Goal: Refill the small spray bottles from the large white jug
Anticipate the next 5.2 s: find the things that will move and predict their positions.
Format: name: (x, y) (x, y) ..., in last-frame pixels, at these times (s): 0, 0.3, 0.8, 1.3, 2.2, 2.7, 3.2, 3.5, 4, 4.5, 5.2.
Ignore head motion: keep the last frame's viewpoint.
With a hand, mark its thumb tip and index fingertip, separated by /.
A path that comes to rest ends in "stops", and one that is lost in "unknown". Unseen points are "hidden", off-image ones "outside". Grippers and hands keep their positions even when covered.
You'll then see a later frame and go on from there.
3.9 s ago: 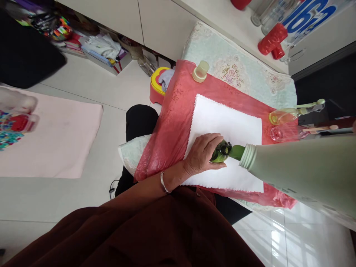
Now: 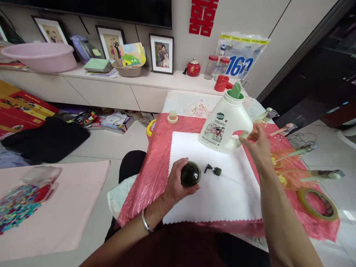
black pump head with tube: (214, 171) (214, 171) (236, 161) (195, 166) (184, 171) (183, 169) (185, 167) (184, 167) (185, 167) (188, 168) (188, 169)
right hand: (243, 140)/(252, 131) (218, 174)/(217, 165) (235, 165)/(242, 151) (204, 168)/(207, 153) (192, 174)/(189, 165) (187, 176)/(188, 159) (187, 177)/(199, 149) (192, 174)/(201, 149) (192, 174)/(201, 148) (191, 174)/(203, 147) (186, 174)/(200, 145)

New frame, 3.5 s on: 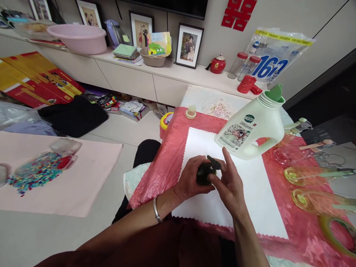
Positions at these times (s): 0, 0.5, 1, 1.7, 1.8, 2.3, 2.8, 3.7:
right hand: (211, 174)/(225, 150) (211, 174)/(225, 149) (210, 174)/(225, 148) (204, 172)/(222, 146) (206, 173)/(223, 146) (202, 172)/(216, 149) (209, 173)/(219, 151) (208, 172)/(207, 164)

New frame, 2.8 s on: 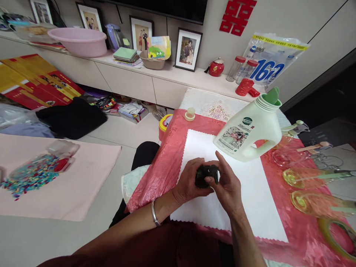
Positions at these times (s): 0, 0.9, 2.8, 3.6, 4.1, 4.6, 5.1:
small dark green bottle: (203, 177) (203, 176) (291, 182) (290, 185) (299, 191) stops
black pump head with tube: (212, 172) (210, 171) (315, 181) (315, 184) (322, 186) stops
left hand: (214, 189)/(205, 162) (213, 187)/(205, 162) (207, 179)/(208, 163) (207, 178)/(208, 164) (206, 178)/(209, 167) (204, 169)/(205, 168) (202, 174)/(201, 174)
right hand: (207, 176)/(217, 153) (206, 175)/(206, 167) (274, 177)/(308, 179) (275, 183)/(307, 188) (252, 195)/(266, 191) (209, 190)/(204, 193) (213, 192)/(210, 203)

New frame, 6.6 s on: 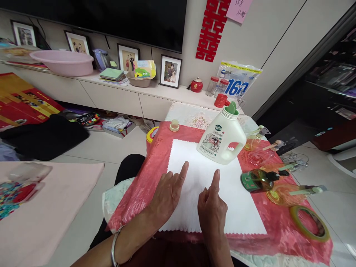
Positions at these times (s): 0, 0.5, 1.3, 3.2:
large white jug with green spout: (221, 136) (221, 136) (222, 138) (219, 144)
left hand: (173, 182)/(185, 165) (173, 181)/(185, 165) (182, 164)/(185, 155) (179, 161)/(183, 154)
right hand: (210, 191)/(218, 172) (210, 189)/(217, 171) (235, 146)/(238, 142) (248, 177)/(263, 180)

